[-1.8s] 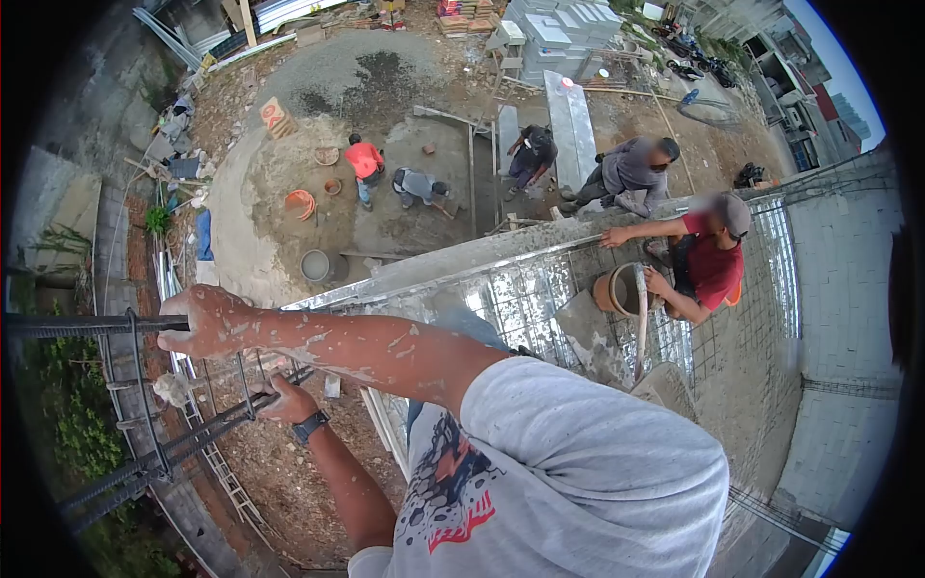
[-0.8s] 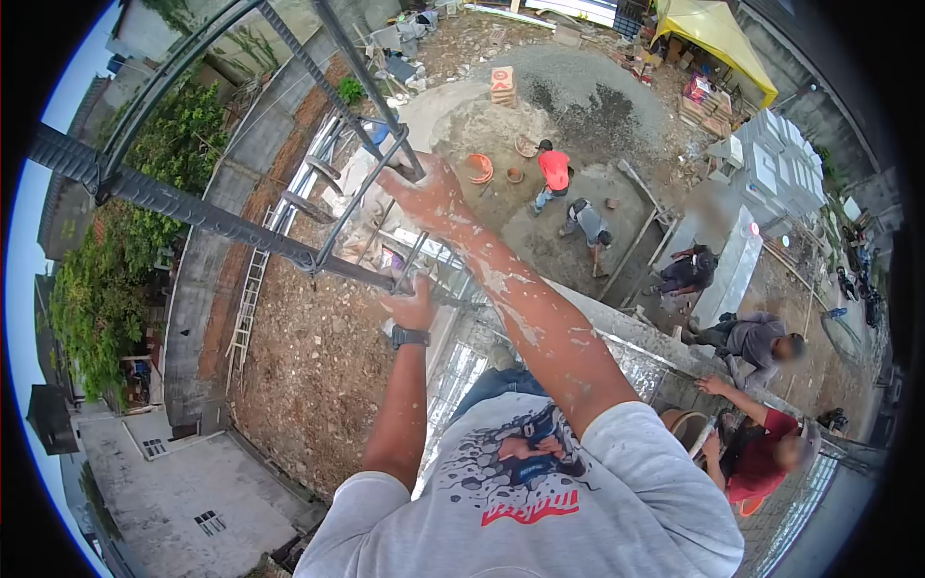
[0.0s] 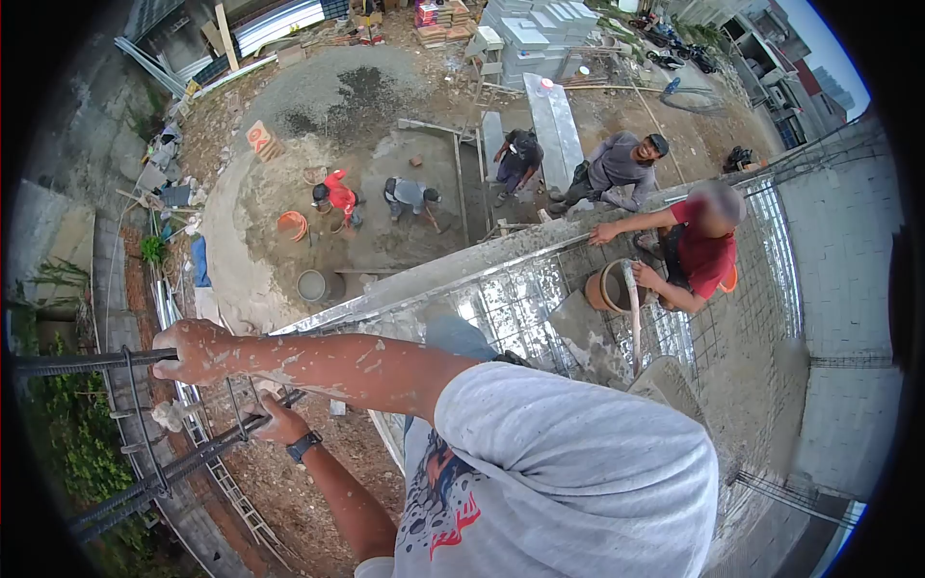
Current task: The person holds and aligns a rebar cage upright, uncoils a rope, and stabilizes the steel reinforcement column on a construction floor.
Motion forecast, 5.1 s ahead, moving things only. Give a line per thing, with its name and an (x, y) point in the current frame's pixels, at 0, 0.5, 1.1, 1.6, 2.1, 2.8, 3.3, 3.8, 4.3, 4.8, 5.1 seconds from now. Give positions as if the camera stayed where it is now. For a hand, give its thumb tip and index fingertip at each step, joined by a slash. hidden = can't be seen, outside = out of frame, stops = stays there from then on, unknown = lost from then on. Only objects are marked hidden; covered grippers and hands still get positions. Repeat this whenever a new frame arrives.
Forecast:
white cement-stained rope: (152, 422) (152, 422) (152, 422) (152, 422) (152, 422) (152, 422) (154, 435) (155, 441) (138, 441) (152, 442) (151, 439)
left hand: (261, 394)/(251, 406) (263, 393)/(249, 405) (262, 392)/(253, 406) (266, 392)/(251, 409) (270, 390)/(256, 409) (191, 463)/(167, 441) (160, 434)/(163, 425) (166, 435)/(167, 425) stops
right hand: (164, 372)/(173, 362) (163, 374)/(173, 363) (165, 377)/(176, 367) (161, 378)/(172, 367) (161, 376)/(171, 365) (160, 381)/(169, 368) (158, 381)/(165, 371) (143, 382)/(152, 360) (157, 361)/(170, 354) (153, 361)/(172, 356) (152, 373)/(171, 354)

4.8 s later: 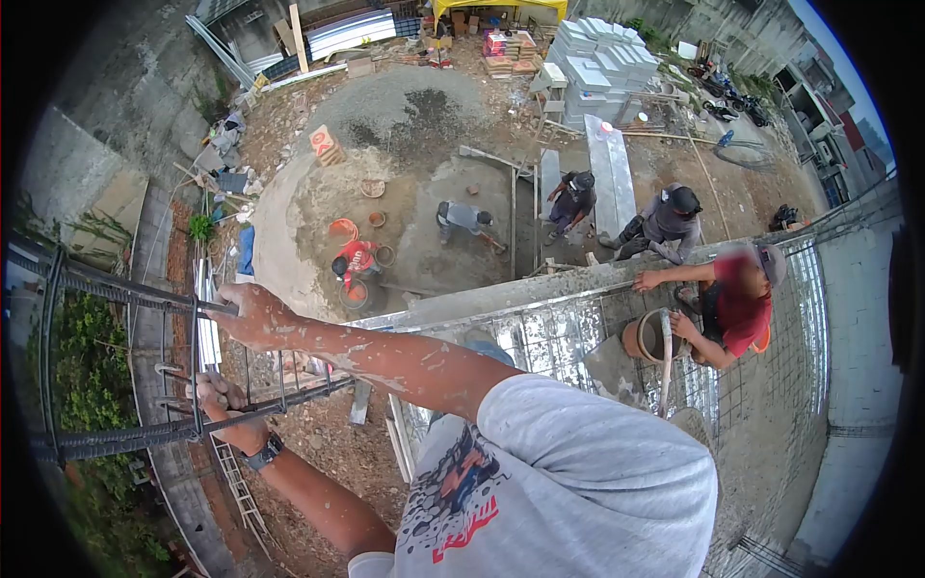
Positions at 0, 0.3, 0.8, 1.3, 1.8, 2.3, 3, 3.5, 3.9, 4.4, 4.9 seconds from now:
white cement-stained rope: (188, 390) (187, 388) (192, 386) (188, 384) (185, 384) (189, 378) (189, 385) (187, 387) (182, 399) (197, 402) (200, 407)
right hand: (213, 315)/(230, 317) (209, 326)/(229, 315) (210, 326)/(234, 314) (210, 322)/(233, 307) (211, 324)/(228, 301) (201, 308)/(232, 312) (193, 334)/(219, 326) (202, 328)/(222, 316) (211, 328)/(224, 317) (206, 333)/(214, 325) (209, 337)/(208, 329)

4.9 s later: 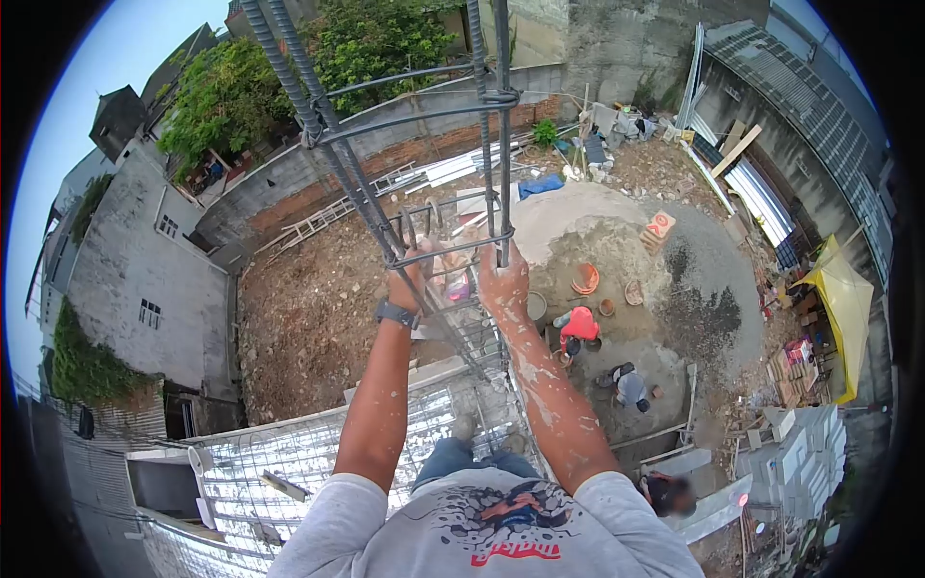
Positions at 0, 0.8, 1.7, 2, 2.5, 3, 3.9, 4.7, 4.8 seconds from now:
white cement-stained rope: (415, 234) (425, 217) (479, 194) (478, 191) (465, 209) (461, 204) (447, 410) (611, 510) (624, 496)
left hand: (422, 240)/(422, 253) (404, 255)/(425, 258) (463, 268)/(485, 259) (464, 275)/(483, 269) (433, 222)/(458, 226) (438, 224)/(462, 229) (407, 398)/(451, 363) (630, 497)/(616, 519) (667, 483)/(649, 503)
right hand: (487, 244)/(492, 236) (392, 281)/(449, 239) (412, 258)/(435, 249) (400, 262)/(428, 254) (433, 286)/(459, 249) (447, 275)/(467, 255) (365, 378)/(378, 367) (623, 524)/(624, 494) (622, 512)/(616, 487)

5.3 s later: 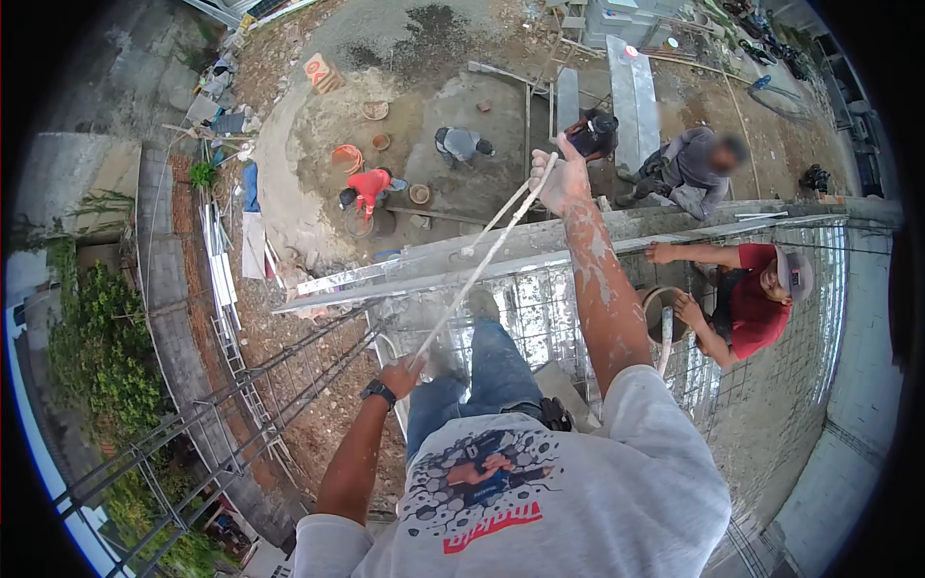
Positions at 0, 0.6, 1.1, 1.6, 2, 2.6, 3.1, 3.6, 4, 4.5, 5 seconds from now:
white cement-stained rope: (494, 249) (533, 274) (459, 259) (458, 330) (472, 270) (595, 135) (638, 145) (634, 239) (593, 286) (533, 332) (511, 343)
left hand: (424, 356)/(415, 365) (515, 337)/(503, 334) (426, 339)/(421, 343) (385, 424)/(383, 411) (364, 416)/(361, 408) (530, 248)/(540, 256) (600, 273)/(599, 268) (583, 319)/(570, 314) (544, 341)/(535, 334) (480, 371)/(474, 387) (465, 366)/(456, 368)
right hand: (563, 136)/(541, 154) (585, 173)/(560, 184) (579, 153)/(555, 165) (649, 97)/(572, 96) (682, 1)/(649, 1) (682, 21)/(667, 24) (694, 46)/(689, 48) (676, 168)/(674, 170) (641, 228)/(638, 233) (591, 266)/(584, 269) (561, 289)/(554, 294)

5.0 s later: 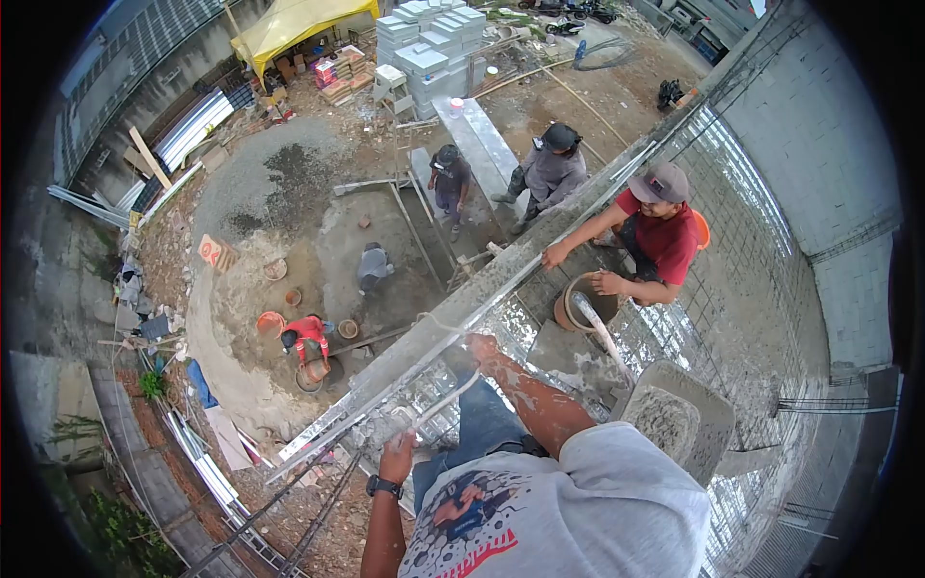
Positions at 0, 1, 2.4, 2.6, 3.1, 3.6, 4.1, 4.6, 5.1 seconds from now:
white cement-stained rope: (445, 400) (436, 385) (413, 402) (408, 407) (407, 383) (417, 374) (399, 389) (436, 411) (436, 384)
left hand: (411, 435)/(410, 443) (405, 407)/(408, 424) (384, 437)/(385, 441) (375, 426)/(380, 429) (381, 383)/(396, 387) (392, 358)/(411, 362) (379, 372)/(387, 384) (428, 393)/(434, 398) (451, 388)/(447, 393)
right hand: (465, 336)/(464, 344) (452, 332)/(454, 341) (420, 345)/(420, 357) (410, 362)/(418, 371) (398, 368)/(409, 367) (414, 407)/(417, 385) (401, 392)/(402, 386) (437, 361)/(442, 373) (433, 360)/(431, 370)

